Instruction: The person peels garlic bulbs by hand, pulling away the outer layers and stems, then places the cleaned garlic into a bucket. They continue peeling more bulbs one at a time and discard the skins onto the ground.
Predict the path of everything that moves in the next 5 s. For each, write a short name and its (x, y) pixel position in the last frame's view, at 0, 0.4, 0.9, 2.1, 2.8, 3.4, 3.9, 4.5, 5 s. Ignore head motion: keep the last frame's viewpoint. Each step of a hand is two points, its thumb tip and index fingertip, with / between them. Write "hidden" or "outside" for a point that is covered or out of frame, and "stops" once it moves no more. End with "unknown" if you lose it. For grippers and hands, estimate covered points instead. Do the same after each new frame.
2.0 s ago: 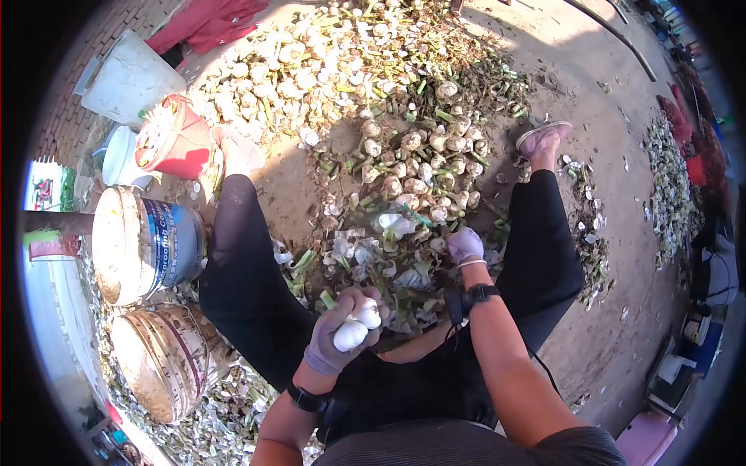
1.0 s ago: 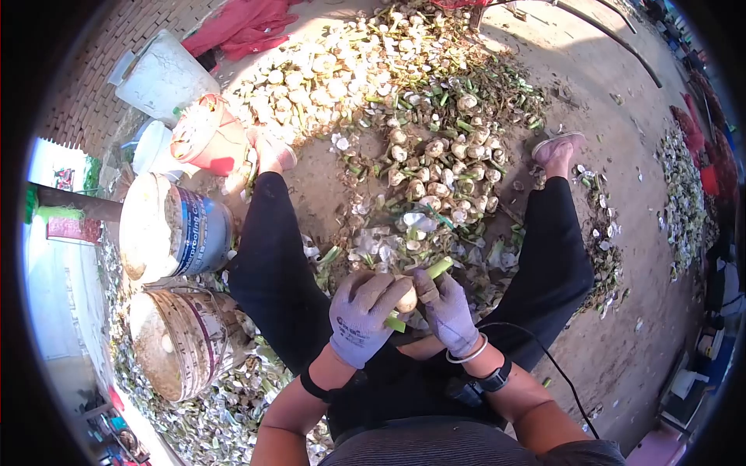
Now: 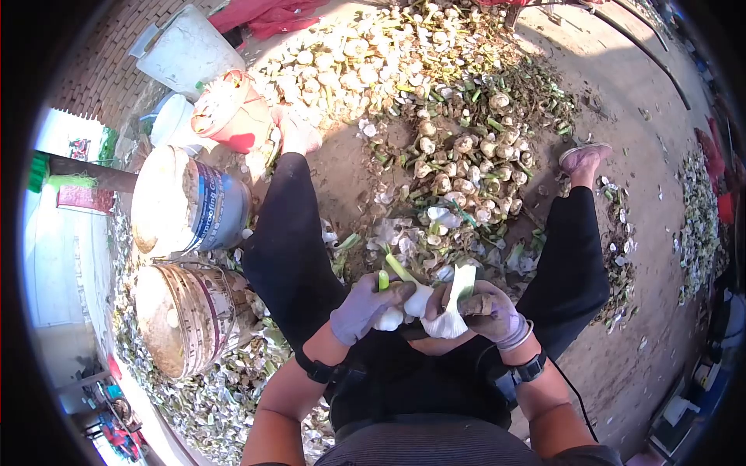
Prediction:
pair of peeled garlic bulbs: (388, 317) (249, 265) hidden hidden hidden hidden hidden hidden hidden
garlic bulb with green stem: (417, 299) (240, 224) hidden hidden hidden hidden hidden hidden hidden
small garlic bulb: hidden hidden (462, 218) (436, 279) (430, 283) (428, 285) (425, 283) (374, 247) (400, 254)
left hand: (407, 288)/(410, 281) (222, 238)/(238, 221) (203, 206)/(218, 182) (432, 303)/(436, 275) (436, 301)/(422, 258) (432, 292)/(425, 258) (410, 279)/(438, 276) (358, 232)/(381, 215) (390, 237)/(410, 226)
right hand: (463, 304)/(443, 299) (475, 263)/(480, 257) (458, 230)/(466, 209) (450, 286)/(449, 284) (449, 285)/(448, 272) (444, 293)/(439, 290) (468, 286)/(452, 275) (486, 234)/(499, 227) (435, 318)/(427, 306)

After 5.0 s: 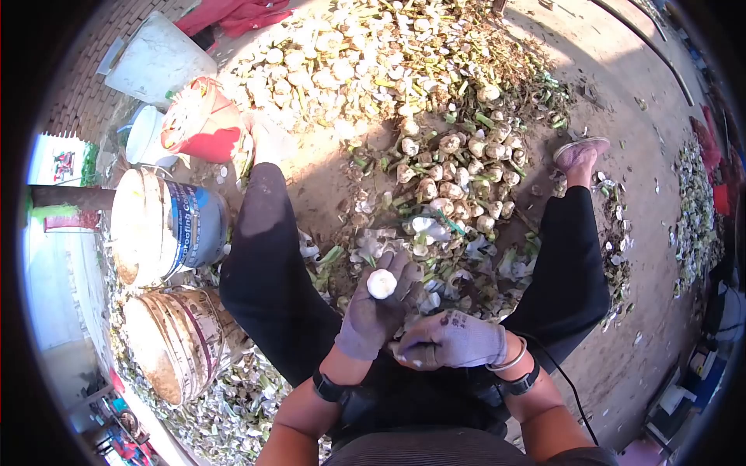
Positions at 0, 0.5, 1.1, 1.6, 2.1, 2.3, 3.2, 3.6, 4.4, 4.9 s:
small garlic bulb: (381, 283) (407, 312) (410, 354) (412, 357) (405, 342) (404, 341) (401, 333) (398, 304) (405, 333) (411, 358)
garlic bulb with green stem: hidden (449, 247) (432, 332) (429, 325) (418, 319) (445, 312) (395, 313) (402, 279) (427, 293) hidden
garlic bulb with green stem: hidden hidden hidden hidden hidden hidden hidden hidden (459, 265) (431, 325)
left hand: (369, 266)/(391, 250) (420, 301)/(418, 270) (437, 344)/(425, 315) (417, 333)/(435, 326) (425, 325)/(433, 307) (451, 357)/(445, 301) (384, 291)/(417, 291) (382, 271)/(407, 266) (451, 293)/(439, 263) (430, 339)/(427, 313)
right hand: (420, 356)/(411, 344) (475, 256)/(474, 248) (461, 324)/(443, 319) (464, 321)/(457, 310) (472, 316)/(464, 309) (485, 315)/(477, 305) (494, 353)/(469, 355) (422, 335)/(416, 314) (473, 242)/(466, 252) (448, 315)/(434, 309)

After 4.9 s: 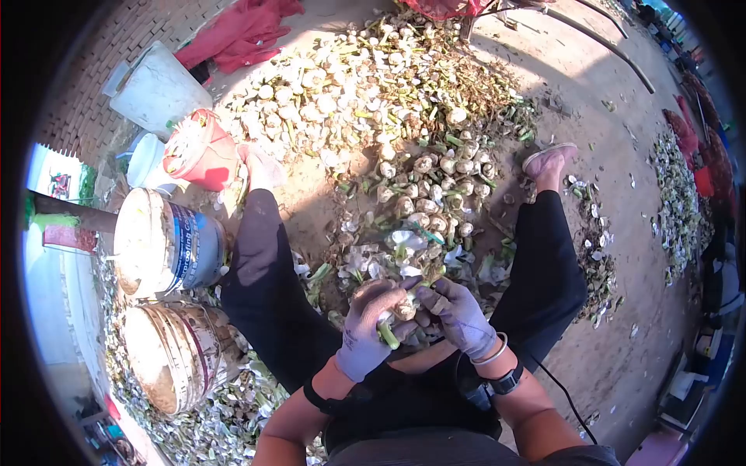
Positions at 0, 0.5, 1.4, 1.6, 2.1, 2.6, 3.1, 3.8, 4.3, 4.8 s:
small garlic bulb: (390, 338) (385, 339) (358, 316) (371, 308) (369, 304) (356, 304) (384, 324) (379, 349) (374, 369) (357, 366)
garlic bulb with green stem: (406, 306) (391, 293) (378, 292) (391, 281) (390, 275) (353, 276) (381, 306) (392, 335) (368, 353) (351, 353)
garlic bulb with green stem: hidden hidden hidden hidden hidden hidden (466, 219) (407, 306) (391, 308) (378, 318)
left hand: (407, 323)/(400, 293) (398, 319)/(389, 287) (364, 281)/(377, 268) (381, 278)/(385, 266) (388, 281)/(386, 266) (334, 265)/(351, 259) (386, 283)/(394, 276) (409, 318)/(401, 291) (372, 312)/(387, 298) (365, 318)/(384, 304)
right hand: (419, 294)/(408, 293) (417, 305)/(412, 290) (464, 337)/(445, 336) (414, 293)/(426, 282) (404, 287)/(413, 285) (469, 251)/(474, 247) (460, 222)/(468, 213) (418, 282)/(407, 283) (411, 304)/(408, 295) (423, 311)/(398, 296)

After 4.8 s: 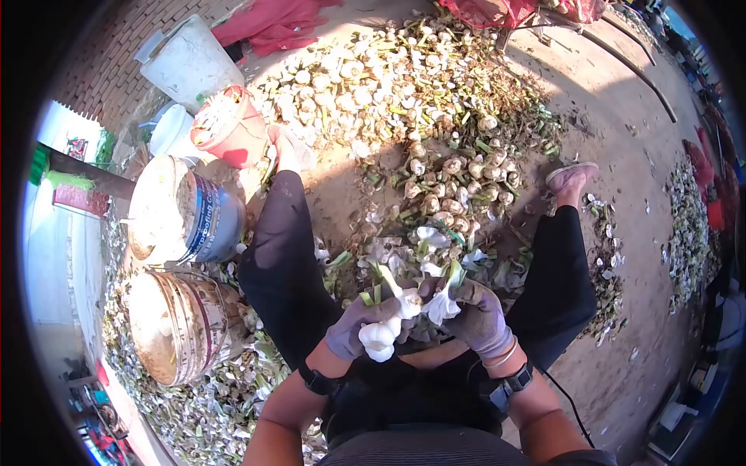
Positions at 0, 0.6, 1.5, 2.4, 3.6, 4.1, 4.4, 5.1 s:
small garlic bulb: (380, 351) (384, 333) (153, 225) hidden hidden hidden hidden hidden
garlic bulb with green stem: (375, 337) (386, 324) (150, 215) hidden hidden hidden hidden hidden
garlic bulb with green stem: (407, 304) (395, 311) (150, 200) hidden hidden hidden hidden hidden
garlic bulb with thick stem: hidden hidden (426, 197) (408, 290) (400, 295) (371, 311) (355, 299) (399, 286)
left hand: (396, 302)/(413, 292) (390, 304)/(392, 294) (158, 211)/(154, 199) (408, 307)/(407, 271) (395, 294)/(412, 284) (357, 287)/(403, 255) (330, 276)/(368, 246) (407, 267)/(418, 254)
right hand: (454, 300)/(430, 284) (410, 320)/(407, 294) (424, 209)/(422, 205) (431, 261)/(417, 259) (453, 304)/(431, 288) (480, 316)/(453, 302) (449, 308)/(448, 287) (446, 164)/(458, 166)

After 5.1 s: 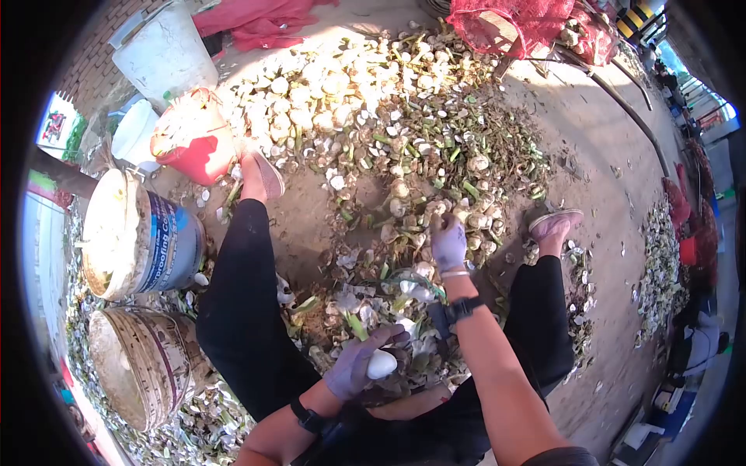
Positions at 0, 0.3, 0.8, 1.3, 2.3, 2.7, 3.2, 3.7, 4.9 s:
garlic bulb with thick stem: (380, 365) (366, 334) (371, 395) (377, 434) (349, 446) (344, 417) (343, 394) (119, 393) hidden
garlic bulb with green stem: hidden (441, 208) (393, 377) (386, 405) (376, 425) (366, 414) (348, 375) (102, 373) hidden
left hand: (390, 348)/(400, 329) (369, 309)/(376, 303) (398, 385)/(385, 355) (399, 418)/(381, 388) (362, 441)/(386, 407) (350, 392)/(358, 382) (350, 374)/(346, 351) (104, 398)/(99, 372) (429, 408)/(422, 377)
right hand: (433, 215)/(445, 215) (423, 213)/(429, 210) (415, 366)/(397, 352) (415, 405)/(399, 394) (420, 410)/(406, 395) (441, 407)/(413, 414) (365, 405)/(370, 400) (356, 332)/(359, 312) (450, 378)/(437, 373)

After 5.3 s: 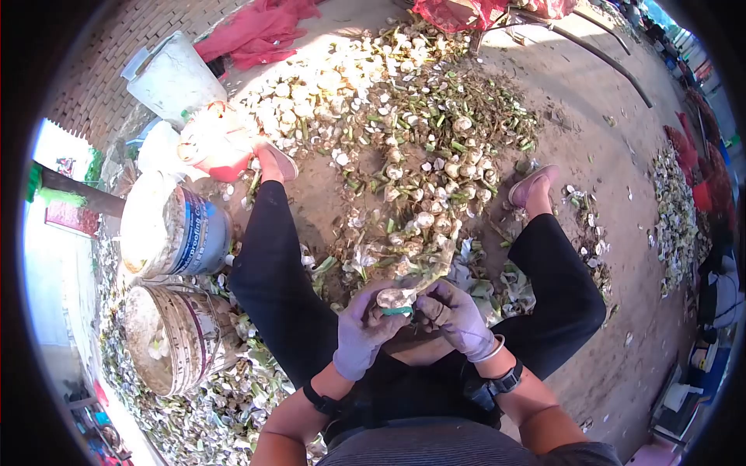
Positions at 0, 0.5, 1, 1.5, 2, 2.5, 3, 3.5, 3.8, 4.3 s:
garlic bulb with long dry stem: (395, 299) (423, 295) (415, 288) (399, 319) (397, 333) (390, 315) (392, 310) (389, 327) (384, 322) (383, 315)
left hand: (404, 319)/(393, 287) (382, 318)/(386, 296) (396, 324)/(396, 301) (409, 336)/(395, 304) (386, 327)/(392, 315) (379, 313)/(390, 300) (383, 305)/(396, 298) (365, 327)/(402, 318) (368, 319)/(394, 308) (392, 334)/(377, 290)
right hand: (419, 303)/(407, 294) (443, 292)/(441, 282) (437, 292)/(433, 280) (417, 306)/(408, 299) (415, 325)/(415, 328) (410, 315)/(404, 304) (422, 310)/(417, 299) (451, 284)/(442, 275) (438, 298)/(434, 286) (407, 321)/(413, 313)

